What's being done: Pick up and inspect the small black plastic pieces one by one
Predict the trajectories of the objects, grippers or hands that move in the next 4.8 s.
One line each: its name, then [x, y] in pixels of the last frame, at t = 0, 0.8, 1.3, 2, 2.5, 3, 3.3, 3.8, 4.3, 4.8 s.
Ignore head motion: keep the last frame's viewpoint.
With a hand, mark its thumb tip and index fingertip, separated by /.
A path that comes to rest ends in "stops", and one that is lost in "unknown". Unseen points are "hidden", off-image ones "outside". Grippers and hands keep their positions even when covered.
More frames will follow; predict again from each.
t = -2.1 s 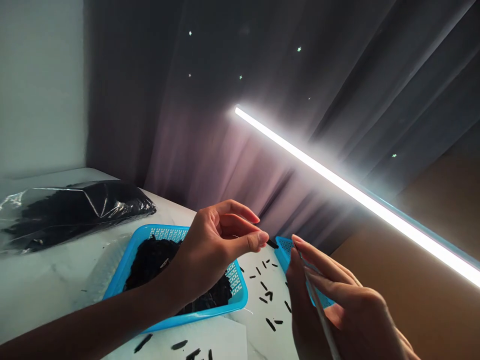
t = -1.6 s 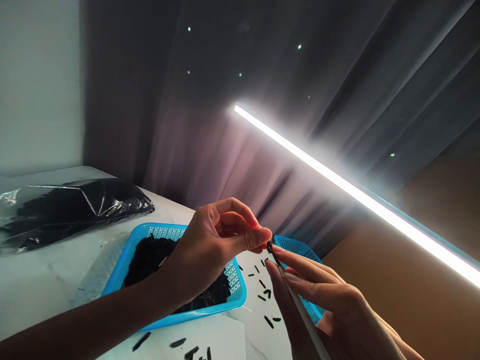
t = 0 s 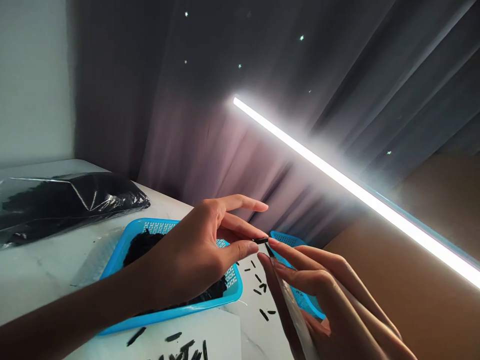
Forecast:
thin white stick tool: [295, 312] [302, 308] [304, 315] [318, 320] [317, 323] [332, 319] [336, 319] [337, 324] [333, 321] outside
small black plastic piece: [261, 240] [254, 233] [269, 234] [276, 240] [277, 240] [273, 233] [270, 229] [274, 232] hidden hidden
left hand: [264, 241]/[267, 207] [252, 232]/[255, 216] [264, 231]/[266, 216] [271, 237]/[271, 225] [272, 245]/[273, 241] [271, 237]/[273, 232] [265, 228]/[259, 215] [269, 230]/[258, 214] [204, 216]/[213, 215] outside
right hand: [274, 268]/[271, 279] [275, 248]/[274, 268] [277, 270]/[278, 275] [279, 264]/[297, 297] [288, 264]/[291, 296] [279, 254]/[301, 288] [278, 249]/[304, 283] [290, 257]/[309, 294] [274, 252]/[298, 279] [258, 317]/[254, 326]

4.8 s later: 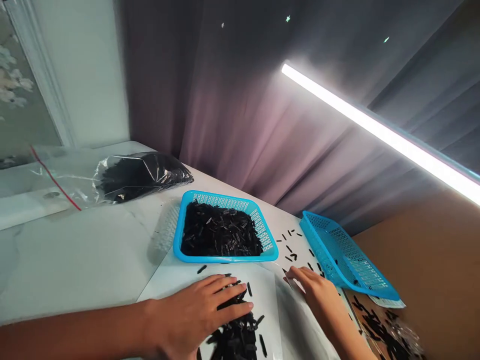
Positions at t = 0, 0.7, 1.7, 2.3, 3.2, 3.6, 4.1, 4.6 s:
thin white stick tool: [344, 310] [312, 328] stops
handful of black plastic pieces: hidden hidden [227, 301] [268, 309] [287, 300] [284, 305] stops
left hand: outside/[254, 308] [239, 323]/[244, 307] [217, 300]/[226, 291] [270, 303]/[272, 307] [261, 278]/[267, 279] [262, 273]/[266, 272] [267, 277]/[268, 279] [250, 242]/[251, 243]
right hand: [293, 276]/[288, 282] [248, 350]/[252, 295] [231, 290]/[227, 287] [263, 272]/[269, 289] [275, 282]/[267, 278] [276, 281]/[270, 286] [282, 278]/[272, 290] [278, 276]/[266, 282]

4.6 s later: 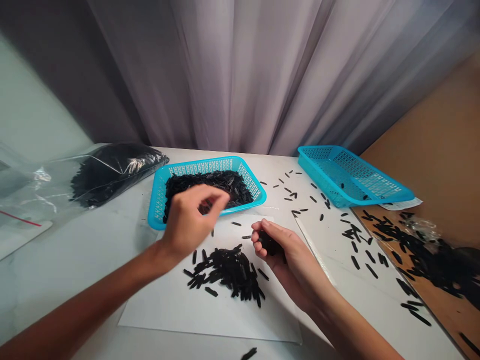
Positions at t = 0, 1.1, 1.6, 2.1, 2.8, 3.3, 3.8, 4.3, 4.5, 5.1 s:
handful of black plastic pieces: [270, 244] [270, 245] [270, 250] [272, 252] [267, 252] [261, 260] [268, 256] [277, 237] [282, 236] [285, 239]
left hand: [224, 198]/[226, 198] [240, 230]/[241, 232] [245, 233]/[246, 227] [248, 233]/[246, 235] [249, 242]/[247, 243] [246, 236]/[244, 239] [242, 230]/[256, 229] [245, 228]/[244, 228] [247, 228]/[245, 229] [247, 231]/[249, 229]
right hand: [260, 219]/[251, 229] [251, 229]/[250, 237] [253, 225]/[255, 241] [256, 227]/[260, 244] [255, 242]/[242, 224] [246, 248]/[234, 250] [248, 236]/[241, 240] [256, 229]/[254, 229] [259, 230]/[259, 226] [259, 231]/[259, 228]

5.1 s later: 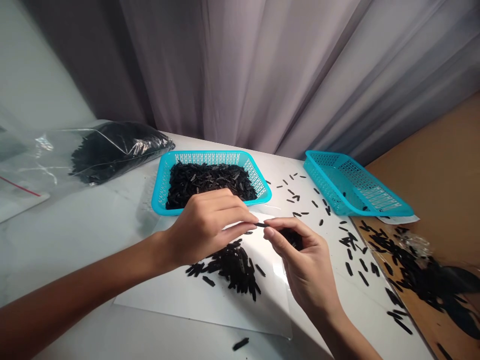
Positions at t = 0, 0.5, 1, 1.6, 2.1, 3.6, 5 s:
handful of black plastic pieces: [292, 238] [290, 238] [289, 238] [276, 241] [288, 239] [287, 242] [275, 238]
left hand: [255, 227]/[257, 224] [259, 225]/[259, 226] [236, 195]/[238, 195] [249, 227]/[249, 226] [254, 221]/[255, 222] [256, 220]/[257, 232] [246, 224]/[254, 221]
right hand: [265, 228]/[265, 224] [270, 223]/[268, 238] [261, 225]/[256, 230] [254, 229]/[251, 230] [262, 227]/[259, 225] [265, 228]/[260, 237] [253, 227]/[248, 226]

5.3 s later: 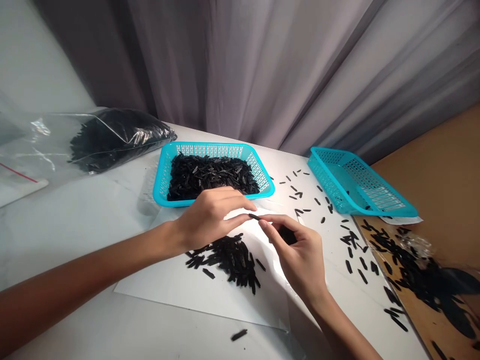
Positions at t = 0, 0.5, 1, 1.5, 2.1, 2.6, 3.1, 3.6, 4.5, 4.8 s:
handful of black plastic pieces: [287, 235] [291, 238] [293, 234] [284, 246] [265, 239] [269, 236] [269, 245] [280, 250] stops
small black plastic piece: [253, 216] [257, 217] [262, 219] [262, 223] hidden hidden hidden hidden hidden hidden
left hand: [252, 216]/[256, 213] [254, 217]/[254, 215] [257, 223]/[257, 221] [258, 230]/[255, 230] [236, 221]/[238, 208] [239, 263]/[238, 230] [252, 222]/[255, 226] [258, 220]/[261, 216] [260, 225]/[259, 224] [253, 215]/[250, 220]
right hand: [261, 221]/[258, 224] [265, 221]/[261, 226] [271, 218]/[264, 229] [268, 216]/[263, 230] [271, 212]/[255, 211] [273, 211]/[258, 207] [263, 219]/[254, 212] [261, 221]/[257, 223] [271, 218]/[268, 235] [271, 216]/[265, 233]

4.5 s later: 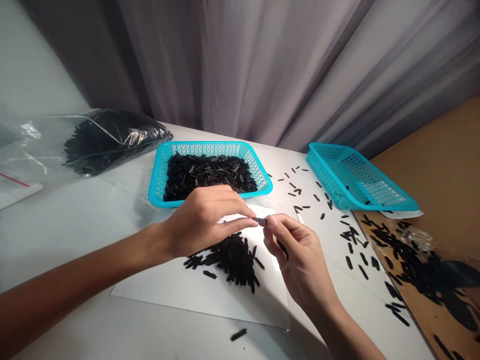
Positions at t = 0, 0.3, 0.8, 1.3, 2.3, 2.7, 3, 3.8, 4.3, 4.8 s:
handful of black plastic pieces: [282, 246] [280, 246] [263, 248] [263, 248] [293, 238] hidden hidden hidden [274, 244] [263, 252]
left hand: [256, 224]/[256, 223] [249, 214]/[247, 218] [246, 232]/[249, 234] [248, 230]/[252, 232] [254, 217]/[256, 217] [256, 216]/[254, 219] [255, 216]/[253, 220] [253, 217]/[253, 220] [235, 190]/[240, 180] [246, 224]/[249, 227]
right hand: [268, 216]/[265, 234] [267, 214]/[263, 232] [264, 212]/[239, 219] [260, 216]/[244, 225] [263, 224]/[264, 219] [265, 220]/[261, 224] [266, 220]/[261, 223] [265, 217]/[260, 228] [277, 207]/[258, 209] [262, 219]/[247, 213]

